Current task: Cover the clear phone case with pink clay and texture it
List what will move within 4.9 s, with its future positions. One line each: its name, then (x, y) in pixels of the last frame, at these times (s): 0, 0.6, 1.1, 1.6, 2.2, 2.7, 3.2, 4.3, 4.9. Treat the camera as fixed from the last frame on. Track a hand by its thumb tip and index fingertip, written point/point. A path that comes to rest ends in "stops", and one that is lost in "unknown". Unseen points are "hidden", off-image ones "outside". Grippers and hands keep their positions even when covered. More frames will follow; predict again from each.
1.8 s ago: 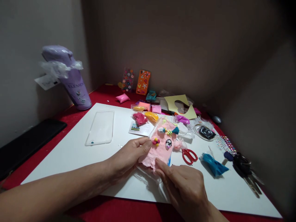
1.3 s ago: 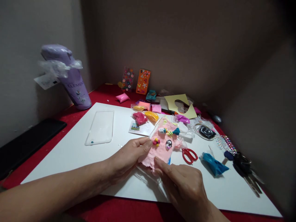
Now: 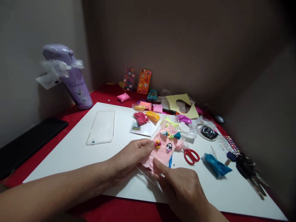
left hand: (158, 141)/(156, 153) (158, 141)/(160, 152) (159, 142)/(160, 153) (160, 144)/(164, 146) (160, 145)/(164, 146) (161, 147)/(162, 150) (162, 149)/(161, 154) stops

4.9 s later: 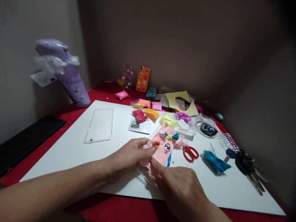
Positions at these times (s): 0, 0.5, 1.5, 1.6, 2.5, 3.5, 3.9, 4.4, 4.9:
phone case covered in pink clay with charms: (160, 150) (160, 151) (160, 152) (160, 152) (160, 152) (163, 148) (157, 142) (159, 144) (163, 146)
left hand: (160, 146)/(161, 150) (160, 147)/(159, 152) (160, 149)/(157, 153) (160, 150)/(157, 154) (161, 147)/(158, 154) (157, 139)/(155, 153) (151, 133)/(151, 148) (152, 133)/(153, 148) (154, 136)/(156, 150)
right hand: (160, 175)/(152, 161) (160, 177)/(152, 161) (160, 180)/(152, 164) (160, 179)/(152, 163) (160, 179)/(151, 163) (165, 177)/(158, 163) (163, 172)/(156, 156) (164, 174)/(160, 160) (163, 174)/(160, 159)

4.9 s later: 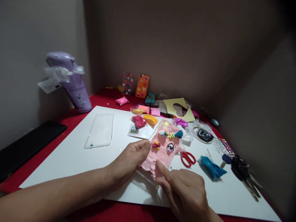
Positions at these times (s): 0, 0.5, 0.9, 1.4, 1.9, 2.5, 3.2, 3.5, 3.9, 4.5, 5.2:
phone case covered in pink clay with charms: (161, 151) (163, 152) (166, 155) (165, 153) (160, 147) (159, 145) (158, 145) (156, 144) (158, 142) (154, 140) (154, 140)
left hand: (153, 141)/(155, 155) (155, 143)/(153, 157) (157, 148)/(157, 164) (157, 146)/(156, 162) (153, 140)/(156, 152) (152, 137)/(155, 147) (151, 137)/(153, 147) (150, 137)/(153, 145) (149, 135)/(156, 142) (147, 135)/(150, 143) (147, 135)/(150, 142)
right hand: (161, 179)/(158, 164) (158, 185)/(157, 163) (151, 186)/(153, 163) (151, 185)/(153, 159) (157, 179)/(158, 158) (160, 177)/(160, 157) (164, 177)/(163, 160) (163, 173)/(162, 158) (160, 179)/(158, 162) (159, 178)/(157, 164) (161, 173)/(159, 159)

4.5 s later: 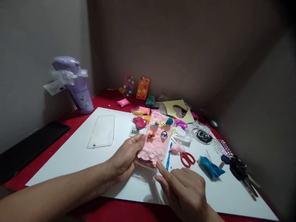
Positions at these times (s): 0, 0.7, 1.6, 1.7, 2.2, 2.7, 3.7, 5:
right hand: (160, 176)/(157, 163) (161, 172)/(159, 159) (164, 173)/(161, 159) (164, 173)/(161, 160) (164, 174)/(161, 160) (164, 172)/(160, 158) (164, 174)/(159, 159) (161, 177)/(154, 163)

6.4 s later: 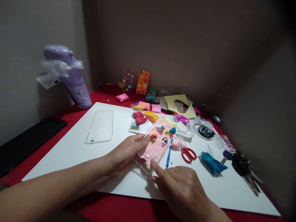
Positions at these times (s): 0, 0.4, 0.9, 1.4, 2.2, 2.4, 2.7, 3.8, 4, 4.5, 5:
left hand: (153, 135)/(158, 142) (151, 134)/(156, 146) (149, 133)/(157, 142) (147, 130)/(150, 142) (148, 132)/(155, 142) (148, 131)/(154, 141) (148, 131)/(155, 140) (148, 131)/(152, 142) (149, 132)/(150, 143) (149, 132)/(151, 143) (149, 132)/(156, 141)
right hand: (158, 177)/(152, 163) (157, 178)/(151, 163) (157, 176)/(150, 161) (162, 174)/(156, 160) (160, 182)/(154, 170) (160, 184)/(154, 172) (163, 175)/(155, 163) (165, 171)/(157, 158) (167, 173)/(158, 159) (166, 173)/(162, 160) (163, 173)/(159, 160)

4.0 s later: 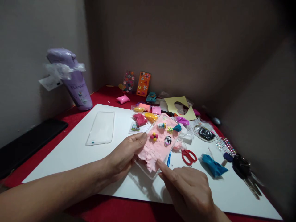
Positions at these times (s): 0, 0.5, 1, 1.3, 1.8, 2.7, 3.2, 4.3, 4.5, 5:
left hand: (150, 133)/(152, 145) (150, 134)/(152, 145) (150, 134)/(157, 142) (150, 134)/(156, 144) (151, 136)/(154, 148) (154, 139)/(154, 150) (153, 137)/(156, 150) (148, 132)/(156, 140) (148, 132)/(155, 141) (149, 133)/(158, 140)
right hand: (168, 175)/(159, 161) (167, 175)/(163, 162) (164, 175)/(160, 162) (164, 176)/(160, 163) (163, 177)/(158, 164) (161, 179)/(155, 167) (161, 178)/(156, 167) (172, 172)/(165, 161) (166, 175)/(159, 160) (168, 163)/(167, 163)

